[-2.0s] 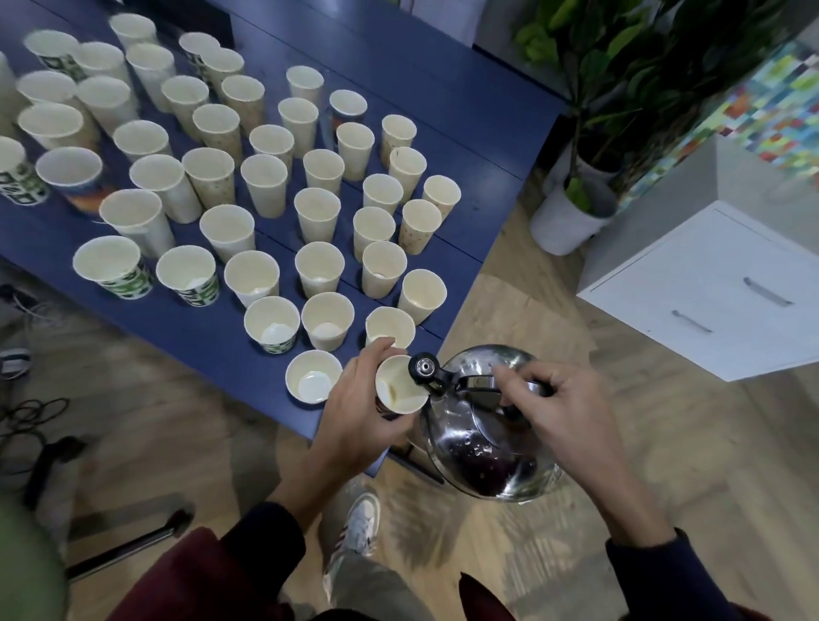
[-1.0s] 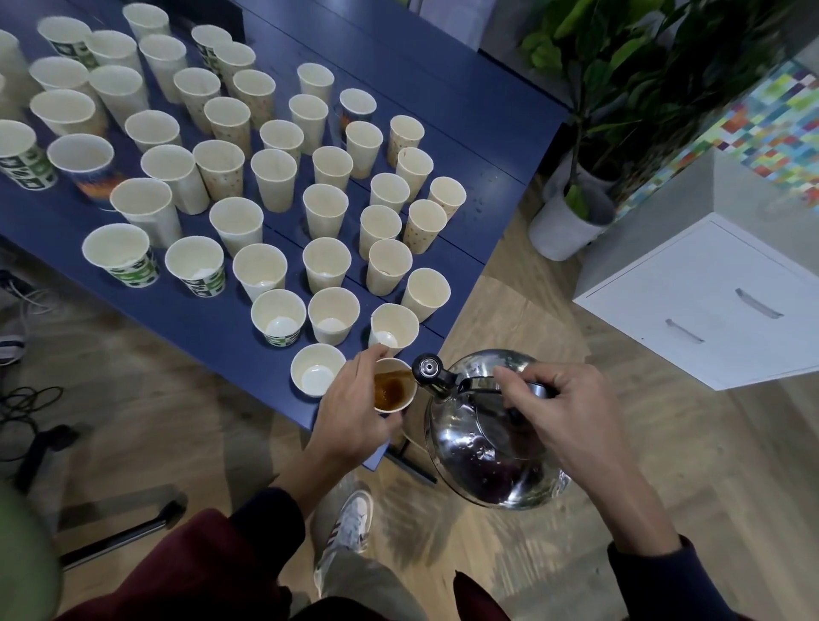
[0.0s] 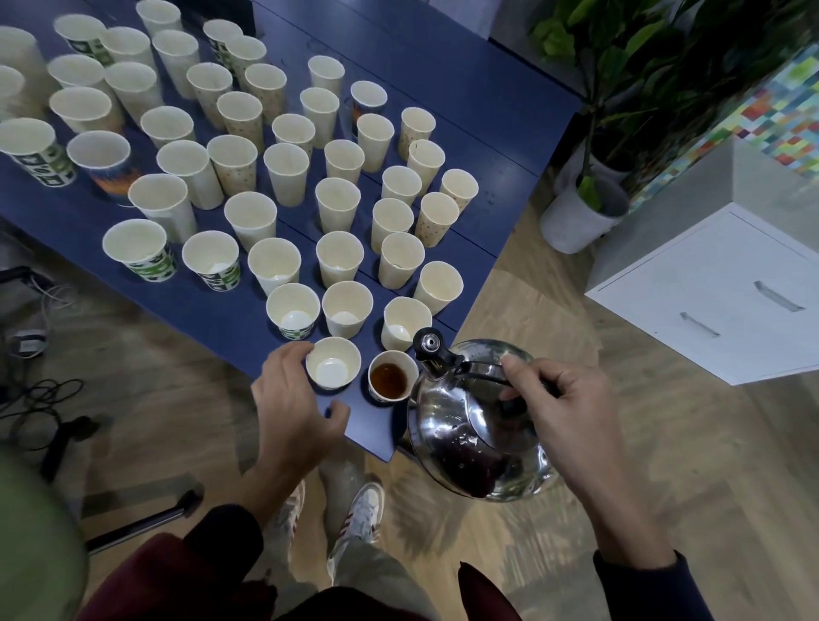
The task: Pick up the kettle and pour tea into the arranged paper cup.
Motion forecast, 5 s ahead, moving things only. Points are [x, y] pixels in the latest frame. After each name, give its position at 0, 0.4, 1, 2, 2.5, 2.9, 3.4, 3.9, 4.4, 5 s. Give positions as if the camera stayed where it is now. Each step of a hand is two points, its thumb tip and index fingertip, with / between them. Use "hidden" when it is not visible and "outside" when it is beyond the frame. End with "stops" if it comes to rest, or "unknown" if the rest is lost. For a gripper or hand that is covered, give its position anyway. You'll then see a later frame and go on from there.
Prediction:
shiny steel kettle with black handle: [480, 417] [441, 448] [379, 474] [350, 472] [425, 437] [475, 383] [509, 347] [499, 330] [496, 332] [493, 336]
small green-patterned paper cup: [333, 365] [337, 364] [330, 393] [332, 375] [335, 367] [336, 372] stops
left hand: [337, 403]/[311, 354] [357, 386]/[327, 339] [336, 418]/[324, 369] [342, 402]/[320, 351] [328, 400]/[315, 346] [378, 343]/[381, 304] [413, 336]/[411, 292] [412, 339]/[415, 296] [417, 334]/[410, 291] [418, 335]/[411, 289]
right hand: [504, 351]/[505, 398] [469, 377]/[471, 426] [404, 402]/[410, 455] [431, 410]/[397, 455] [519, 361]/[486, 399] [530, 315]/[510, 349] [522, 287]/[521, 324] [504, 276]/[508, 311] [502, 277]/[505, 313] [496, 277]/[501, 315]

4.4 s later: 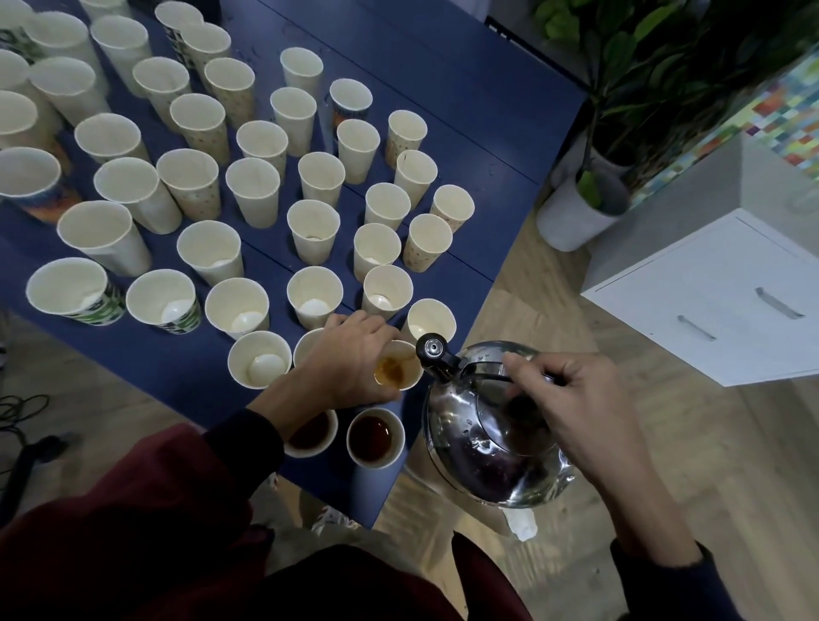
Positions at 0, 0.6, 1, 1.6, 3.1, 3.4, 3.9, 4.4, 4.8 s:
shiny steel kettle with black handle: [498, 421] [495, 427] [504, 410] [529, 384] [519, 382] [521, 375] [516, 345] [482, 331] [479, 330]
left hand: [405, 390]/[398, 336] [406, 392]/[399, 334] [417, 361]/[409, 323] [440, 346]/[425, 304] [440, 342]/[442, 295] [440, 314]/[434, 272] [400, 313]/[371, 263] [400, 300]/[367, 261] [400, 298]/[364, 265]
right hand: [506, 352]/[508, 396] [499, 353]/[504, 402] [560, 338]/[547, 382] [550, 311]/[547, 348] [530, 306]/[529, 344] [559, 295]/[541, 324] [562, 261]/[564, 315] [505, 249]/[519, 298] [499, 247]/[507, 294]

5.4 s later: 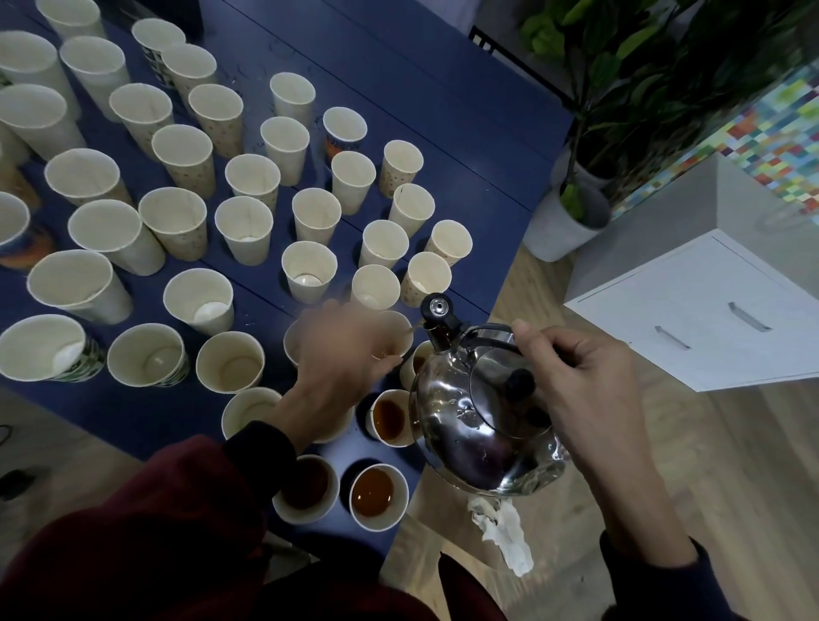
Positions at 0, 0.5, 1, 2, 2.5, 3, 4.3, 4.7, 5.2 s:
shiny steel kettle with black handle: [489, 408] [490, 419] [475, 517] [425, 536] [425, 539] [416, 530] [325, 531] [334, 524] [310, 510]
left hand: [404, 351]/[364, 320] [375, 386]/[348, 347] [353, 443]/[330, 370] [344, 431]/[325, 370] [344, 427]/[325, 366] [341, 430]/[324, 375] [271, 459]/[244, 413] [277, 461]/[248, 406] [256, 428]/[228, 403]
right hand: [519, 320]/[521, 371] [540, 326]/[540, 390] [493, 408]/[507, 465] [439, 426]/[444, 487] [440, 433]/[449, 493] [443, 421]/[451, 483] [332, 427]/[347, 490] [339, 424]/[354, 482] [348, 400]/[353, 458]

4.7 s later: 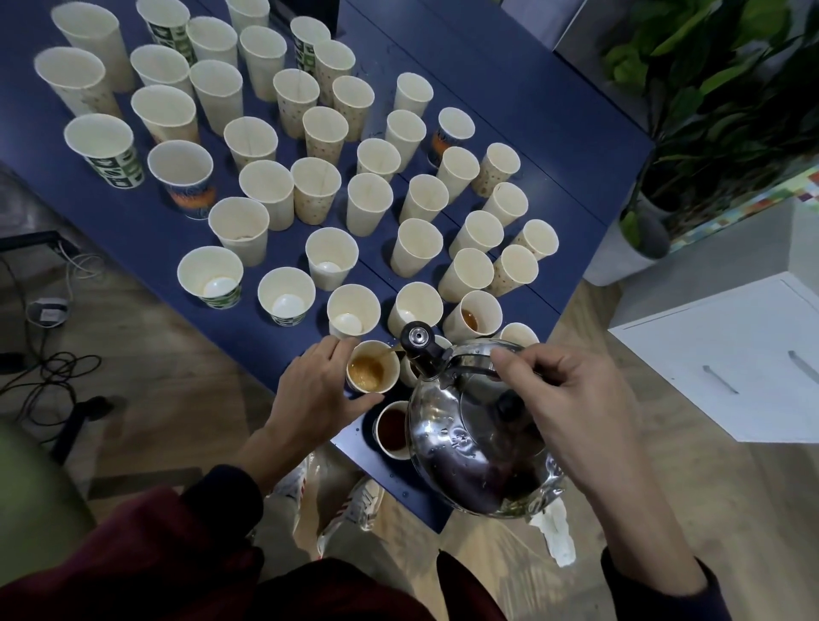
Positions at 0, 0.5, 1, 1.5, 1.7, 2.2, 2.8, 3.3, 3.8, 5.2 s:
shiny steel kettle with black handle: [485, 426] [469, 411] [493, 380] [517, 364] [512, 360] [497, 353] [494, 344] [470, 320] [440, 323] [378, 290]
left hand: [381, 400]/[361, 349] [378, 364]/[354, 341] [421, 328]/[416, 276] [423, 319]/[419, 292] [419, 315]/[421, 287] [420, 318]/[430, 276] [416, 314]/[428, 265] [356, 335]/[361, 282] [357, 333]/[357, 287] [295, 324]/[289, 253]
right hand: [494, 349]/[505, 396] [511, 329]/[509, 375] [545, 286]/[537, 326] [536, 280]/[539, 324] [531, 277]/[537, 324] [526, 276]/[531, 323] [531, 274]/[529, 316] [496, 253]/[498, 292] [451, 256]/[461, 296] [401, 217]/[409, 265]

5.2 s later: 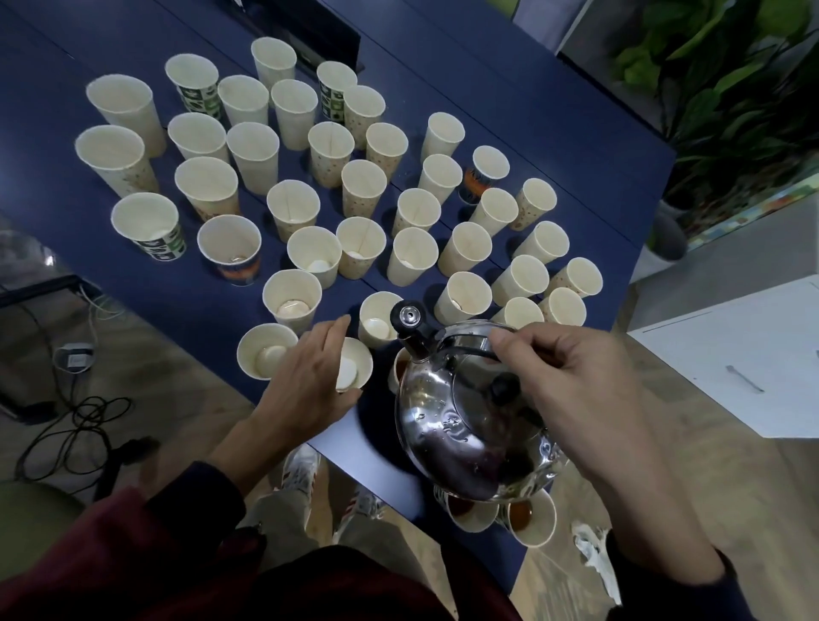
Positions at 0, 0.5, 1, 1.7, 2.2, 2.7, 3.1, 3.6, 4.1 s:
shiny steel kettle with black handle: [477, 408] [447, 422] [445, 430] [445, 430] [446, 378] [443, 354] [453, 363] [449, 369] [450, 372]
left hand: [355, 399]/[344, 326] [363, 396]/[350, 328] [360, 401]/[345, 332] [364, 404]/[340, 341] [379, 341]/[371, 284] [381, 334]/[391, 293] [395, 329]/[405, 285] [387, 332]/[401, 284] [387, 329]/[400, 281]
right hand: [496, 330]/[506, 378] [456, 339]/[472, 393] [455, 347]/[462, 395] [488, 336]/[481, 384] [484, 291]/[479, 341] [476, 272]/[488, 326] [489, 277]/[494, 331] [489, 274]/[486, 325] [495, 276]/[486, 327]

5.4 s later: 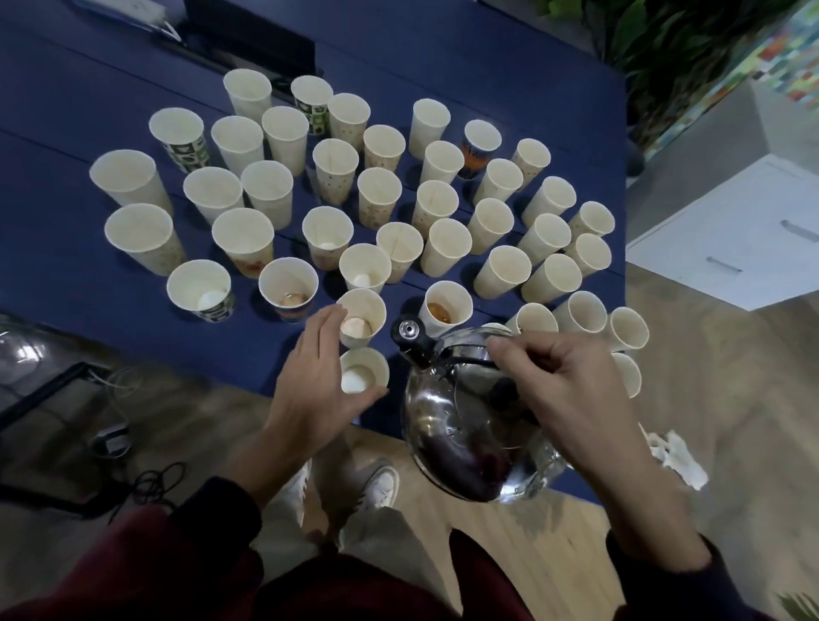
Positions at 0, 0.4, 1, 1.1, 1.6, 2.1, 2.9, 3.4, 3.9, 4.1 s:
shiny steel kettle with black handle: [482, 414] [456, 409] [458, 420] [456, 421] [445, 415] [428, 383] [423, 377] [416, 379] [404, 355] [419, 335]
left hand: [386, 389]/[344, 314] [372, 409]/[346, 363] [384, 397]/[364, 352] [383, 398]/[363, 354] [381, 396]/[355, 357] [343, 342]/[334, 285] [360, 337]/[352, 291] [350, 344]/[345, 321] [348, 313]/[334, 295] [366, 294]/[342, 258]
right hand: [490, 339]/[510, 385] [463, 343]/[478, 388] [464, 348]/[466, 384] [465, 347]/[467, 385] [464, 344]/[468, 390] [444, 298]/[451, 349] [427, 284]/[442, 330] [426, 285]/[434, 334] [432, 254]/[446, 311] [446, 228]/[470, 287]

